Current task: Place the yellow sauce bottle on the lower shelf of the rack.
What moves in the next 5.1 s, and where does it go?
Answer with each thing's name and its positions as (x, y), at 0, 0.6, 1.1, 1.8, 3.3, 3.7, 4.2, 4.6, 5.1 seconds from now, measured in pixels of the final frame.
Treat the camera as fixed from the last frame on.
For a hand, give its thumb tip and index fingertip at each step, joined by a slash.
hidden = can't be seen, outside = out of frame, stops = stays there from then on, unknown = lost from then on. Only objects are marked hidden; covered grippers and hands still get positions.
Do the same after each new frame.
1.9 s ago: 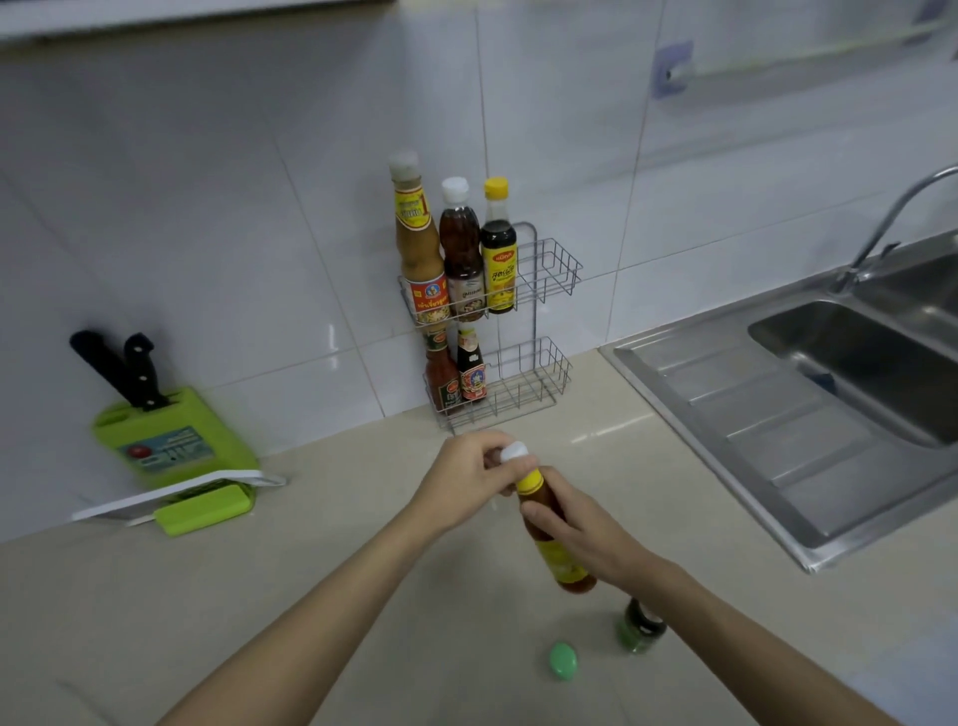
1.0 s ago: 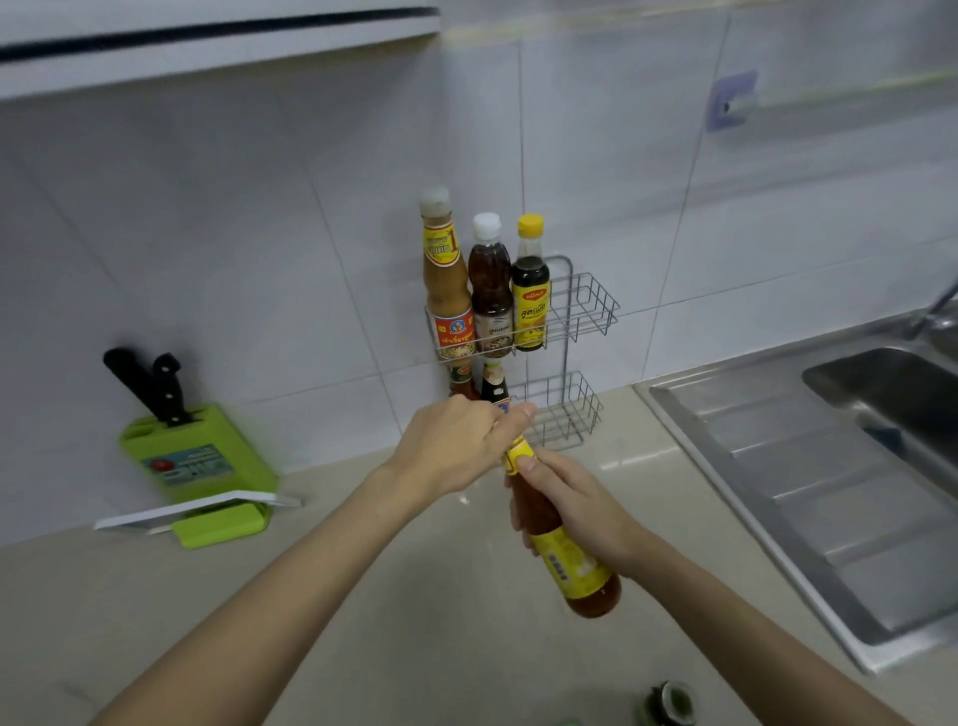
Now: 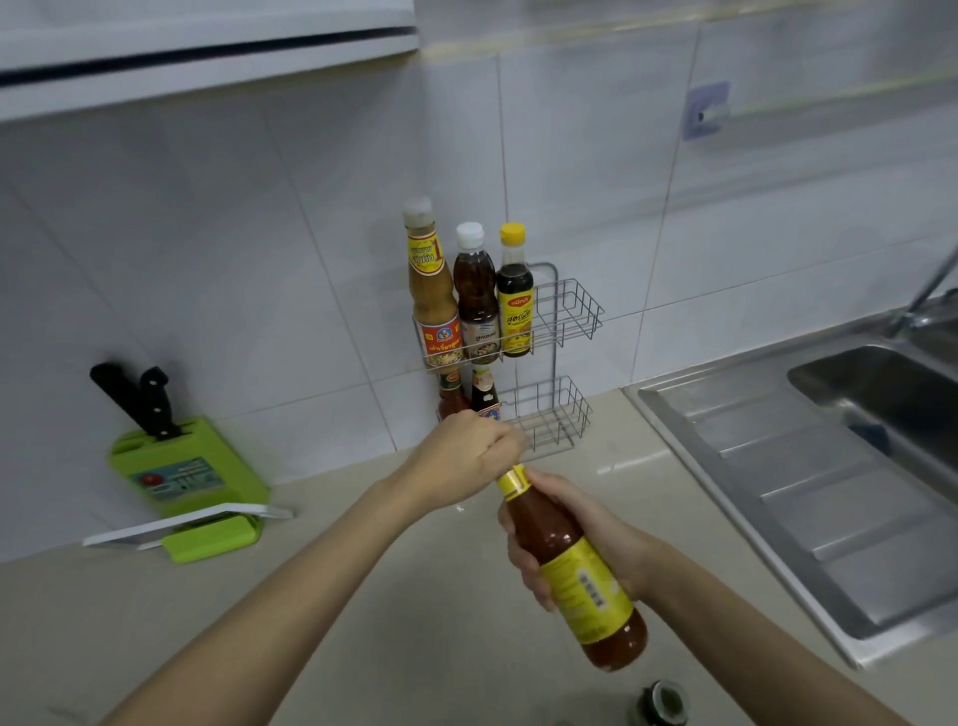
yellow-label sauce bottle: (570, 573) (538, 497) (536, 484) (529, 421) (515, 402) stops
white bottle cap: hidden hidden (523, 390) (522, 396) hidden hidden hidden hidden (510, 359)
left hand: (523, 430)/(492, 463) (516, 391)/(500, 417) (546, 397)/(519, 403) (534, 393)/(518, 390) (496, 392)/(500, 393) (490, 385)/(492, 392) (502, 373)/(514, 357) (485, 435)/(491, 413) (522, 578)/(529, 540)
right hand: (518, 470)/(504, 532) (492, 493)/(516, 467) (514, 451)/(504, 436) (528, 419)/(521, 393) (518, 390)/(521, 382) (513, 383)/(516, 376) (522, 392)/(526, 386) (547, 426)/(547, 410) (616, 524)/(605, 494)

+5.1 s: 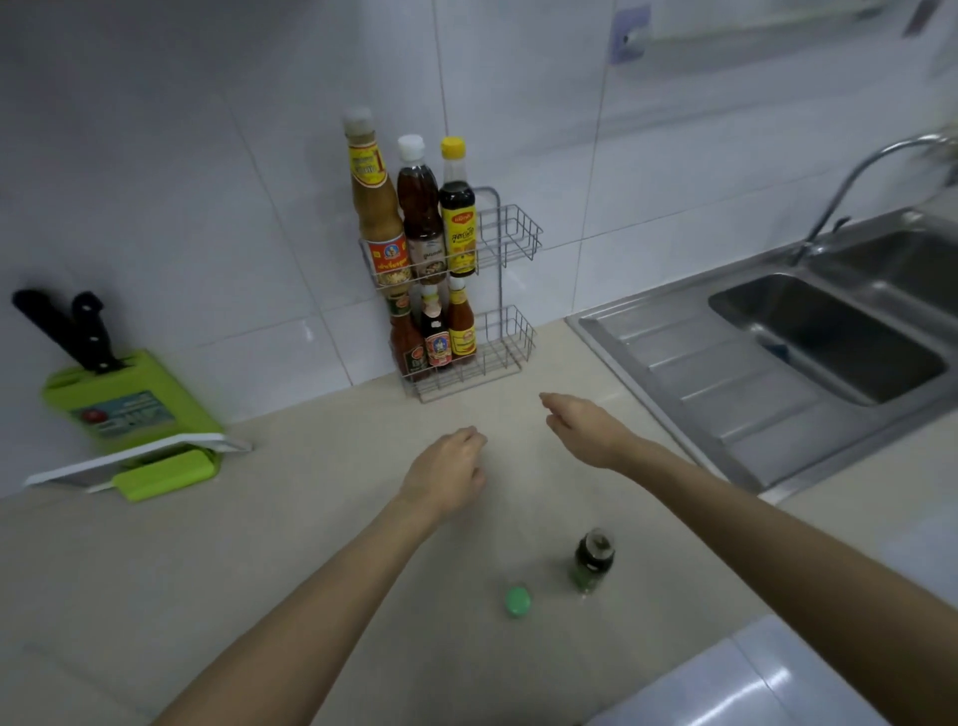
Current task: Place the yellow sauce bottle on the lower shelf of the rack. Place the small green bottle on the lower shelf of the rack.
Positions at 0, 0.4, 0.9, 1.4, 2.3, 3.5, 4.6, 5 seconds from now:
small green bottle: (591, 563) (591, 563) (590, 565) (575, 501) (514, 407) (517, 400) (510, 415) (505, 415)
green bottle cap: (518, 600) (518, 600) (524, 615) (534, 461) (499, 369) (498, 346) hidden hidden
left hand: (477, 468)/(482, 439) (484, 572)/(501, 547) (515, 615)/(527, 593) (536, 468)/(540, 457) (523, 367)/(496, 378) (508, 323)/(514, 345) (479, 342)/(465, 372) (483, 349)/(468, 377)
right hand: (557, 417)/(548, 396) (624, 506)/(596, 484) (575, 606)/(588, 557) (558, 518)/(563, 497) (485, 423)/(512, 414) (481, 399)/(488, 395) (486, 433)/(491, 420) (483, 430)/(488, 413)

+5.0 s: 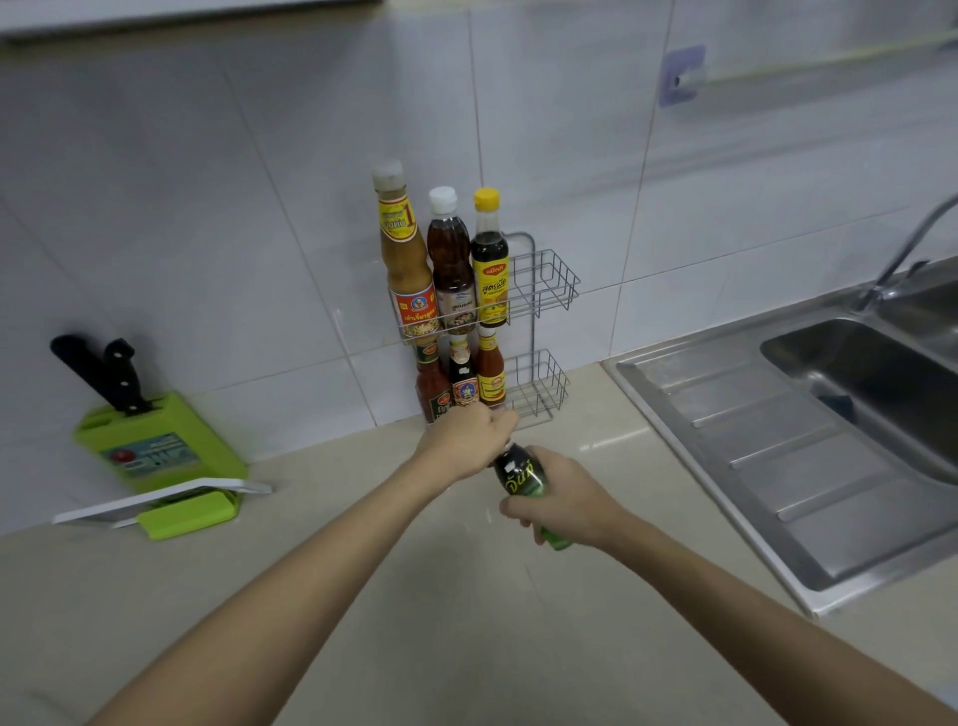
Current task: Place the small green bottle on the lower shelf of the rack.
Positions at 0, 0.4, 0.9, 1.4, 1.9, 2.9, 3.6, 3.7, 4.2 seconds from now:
small green bottle: (531, 491) (539, 494) (533, 474) (538, 386) (525, 365) stops
green bottle cap: hidden hidden hidden (534, 351) (524, 353) (519, 348) stops
left hand: (510, 415)/(492, 447) (520, 405)/(500, 438) (536, 389)/(509, 409) (552, 343)/(531, 352) (518, 366)/(525, 342) (501, 361)/(515, 334) (511, 364)/(517, 331) stops
right hand: (505, 508)/(512, 487) (510, 512)/(517, 491) (514, 455)/(503, 472) (530, 395)/(535, 374) (527, 373)/(522, 351) (546, 377)/(517, 362) (538, 393)/(517, 349) (537, 391)/(516, 347) (535, 391)/(526, 348)

